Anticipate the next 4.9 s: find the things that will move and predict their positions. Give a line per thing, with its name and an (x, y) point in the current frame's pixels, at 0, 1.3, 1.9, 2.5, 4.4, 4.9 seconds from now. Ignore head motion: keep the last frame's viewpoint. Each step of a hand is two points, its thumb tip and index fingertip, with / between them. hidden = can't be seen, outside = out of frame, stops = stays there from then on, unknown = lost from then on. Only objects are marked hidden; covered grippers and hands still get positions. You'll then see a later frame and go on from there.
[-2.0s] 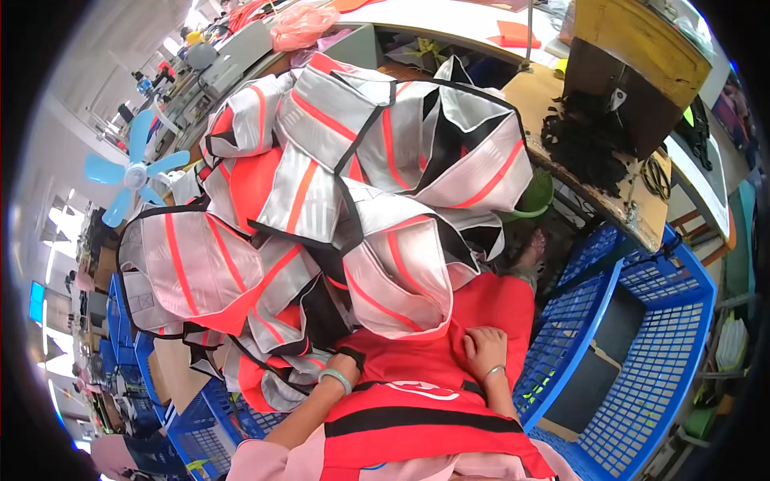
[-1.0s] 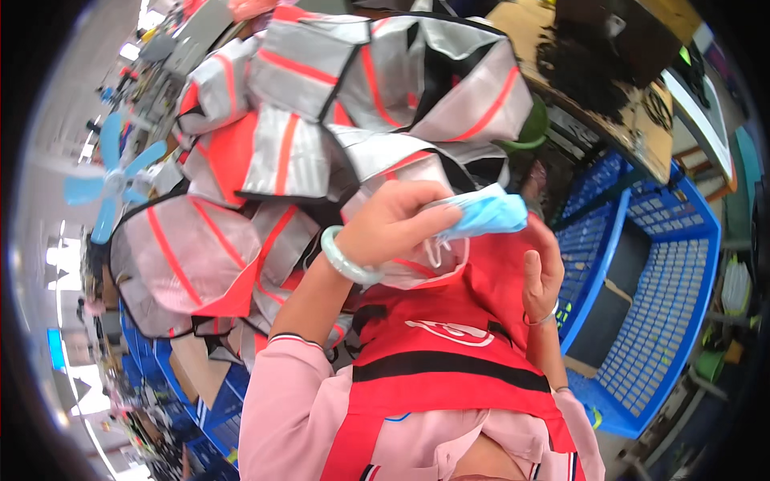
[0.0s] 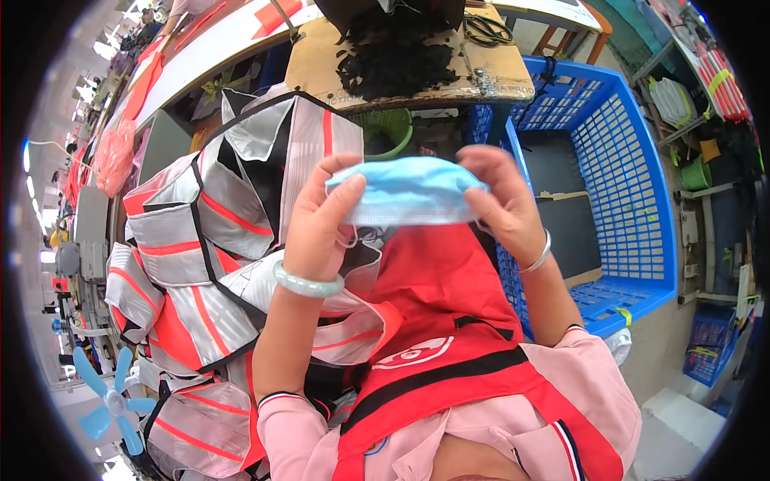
blue face mask: (407, 192) (437, 173) (432, 207) (446, 215) hidden hidden
left hand: (358, 181)/(361, 162) (421, 207)/(419, 179) (402, 183)/(406, 194) (442, 231)/(437, 181) unknown
right hand: (465, 199)/(464, 164) (434, 218)/(436, 206) (464, 223)/(467, 218) (468, 186)/(470, 185) unknown

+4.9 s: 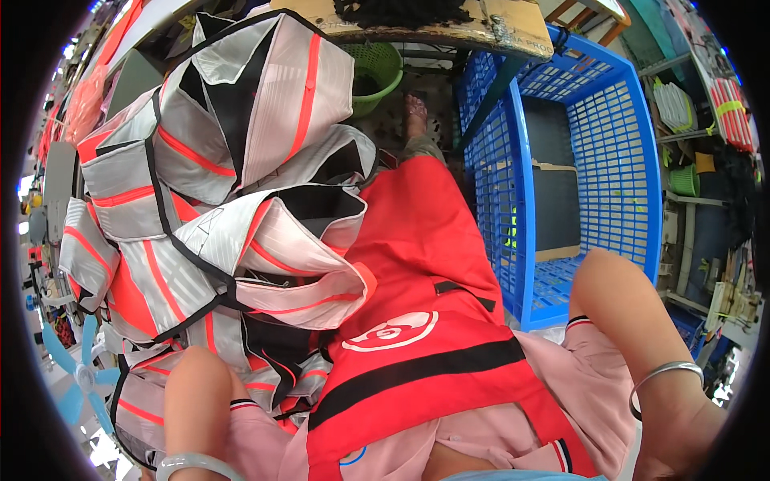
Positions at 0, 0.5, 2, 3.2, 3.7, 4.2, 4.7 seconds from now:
grey fabric panel with orange stripe: (301, 96) (301, 96) (301, 96) (303, 116) (309, 119) (356, 78) (331, 69)

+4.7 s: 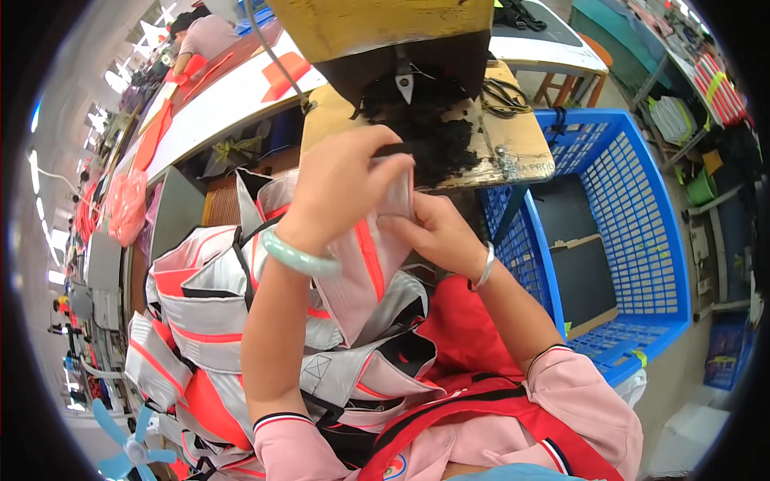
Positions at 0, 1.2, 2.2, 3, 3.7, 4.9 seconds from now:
grey fabric panel with orange stripe: (367, 255) (371, 202) (363, 207) (397, 289) (442, 219) (438, 195)
grey and orange black-edged fabric panel: hidden hidden hidden (350, 278) (370, 204) (364, 150)
left hand: (399, 165)/(386, 151) (385, 124)/(387, 122) (382, 118)/(386, 117) (385, 219)/(379, 208) (396, 147)/(389, 144) (382, 110)/(379, 113)
right hand: (385, 226)/(379, 218) (414, 112)/(415, 118) (443, 112)/(437, 100) (404, 230)/(413, 195) (431, 138)/(431, 132) (433, 97)/(431, 100)

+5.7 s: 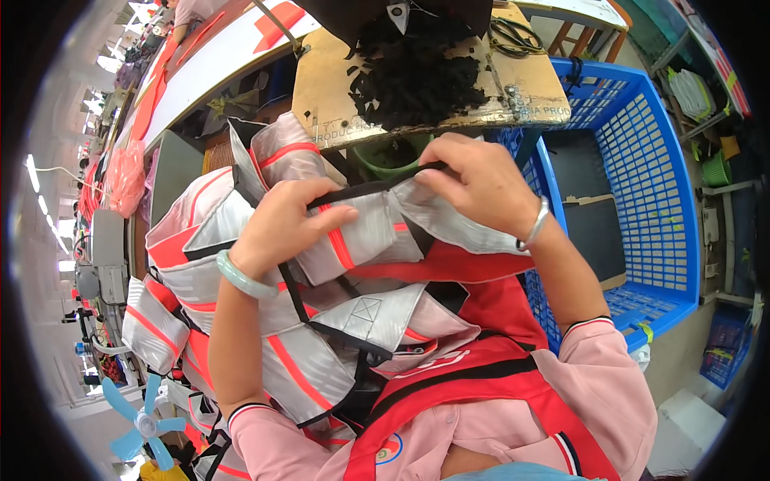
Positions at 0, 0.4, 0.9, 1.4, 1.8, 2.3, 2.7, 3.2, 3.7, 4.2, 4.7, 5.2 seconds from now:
grey and orange black-edged fabric panel: (463, 228) (518, 208) (500, 155) (495, 150) (492, 148) (523, 177) hidden hidden hidden hidden hidden hidden
grey fabric panel with orange stripe: (349, 238) (385, 195) (367, 149) (365, 142) (367, 140) (375, 157) (381, 197) (434, 203) (464, 152) (450, 107) (444, 99) (464, 87)
grey fabric panel with stitched squares: hidden hidden hidden hidden hidden hidden hidden (385, 205) (390, 155) (377, 117) (373, 106) (372, 104)
left hand: (352, 212)/(338, 200) (395, 143)/(379, 137) (377, 82)/(363, 79) (377, 69)/(370, 70) (372, 60)/(357, 57) (364, 78)/(357, 86) (431, 132)/(417, 152) (388, 182)/(376, 182) (378, 114)/(380, 106) (371, 68)/(365, 72) (371, 63)/(364, 59) (357, 68)/(350, 62)
right hand: (427, 174)/(432, 164) (458, 126)/(473, 111) (429, 63)/(444, 59) (423, 51)/(437, 46) (422, 42)/(436, 37) (479, 94)/(488, 90) (388, 192)/(375, 162) (433, 167)/(435, 159) (447, 87)/(450, 80) (428, 48)/(432, 46) (421, 41)/(425, 39) (453, 33)/(452, 33)

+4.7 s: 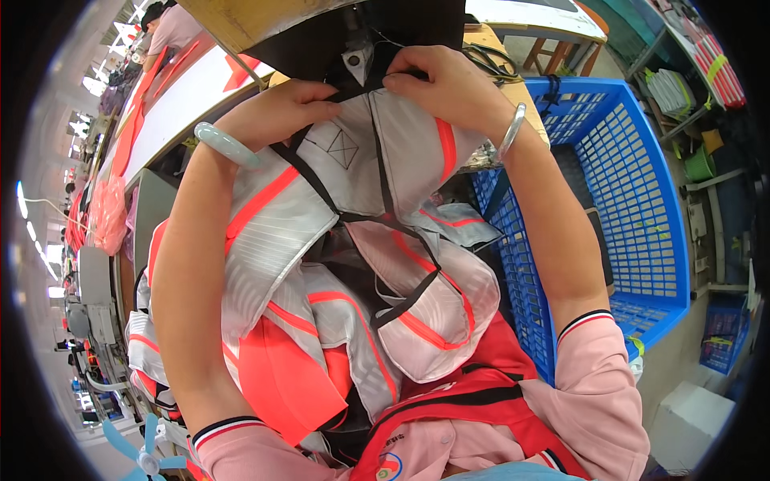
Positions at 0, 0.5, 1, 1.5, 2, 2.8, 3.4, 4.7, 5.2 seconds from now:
grey fabric panel with orange stripe: (419, 147) (439, 134) hidden hidden hidden hidden hidden hidden hidden
grey fabric panel with stitched squares: (345, 156) (344, 154) (450, 305) (492, 292) (508, 283) (488, 184) (479, 163) (607, 202) (557, 281)
grey fabric panel with orange stripe: hidden hidden hidden (341, 304) (365, 294) (348, 170) (343, 144) (368, 262) (368, 301)
left hand: (339, 111)/(334, 103) (325, 116)/(320, 106) (373, 270)/(377, 234) (336, 353)/(314, 340) (380, 306)/(373, 265) (357, 150)/(352, 135) (353, 119)/(345, 110) (354, 253)/(357, 226) (346, 278)/(340, 259)
right hand: (392, 84)/(397, 78) (426, 75)/(426, 72) (422, 259)/(423, 232) (488, 235)/(490, 232) (514, 232)/(508, 221) (491, 104)/(472, 118) (480, 84)/(461, 101) (664, 166)/(663, 141) (501, 314)/(474, 300)

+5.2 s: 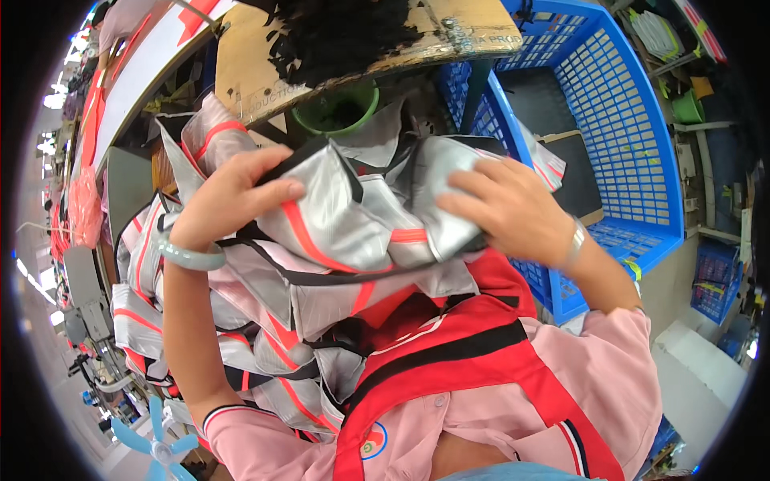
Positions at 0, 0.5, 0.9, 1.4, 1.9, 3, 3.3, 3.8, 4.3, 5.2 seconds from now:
grey fabric panel with orange stripe: (331, 210) (367, 169) (384, 161) (400, 144) (408, 85) (377, 42) (374, 35) hidden hidden hidden
grey fabric panel with stitched squares: hidden hidden hidden (349, 162) (293, 109) (276, 60) (272, 49) (370, 115) (365, 102) (351, 87)
left hand: (302, 184)/(297, 169) (345, 152)/(332, 131) (390, 129)/(379, 134) (337, 159)/(340, 134) (300, 72)/(302, 60) (279, 18)/(279, 26) (276, 8)/(280, 17) (299, 49)/(299, 45) (301, 34)/(297, 34) (289, 12)/(294, 18)
right hand: (485, 217)/(452, 201) (410, 317)/(396, 310) (392, 257)/(378, 239) (385, 115)/(395, 102) (377, 25)/(379, 17) outside outside (374, 19)/(374, 28) (336, 9)/(343, 14) outside

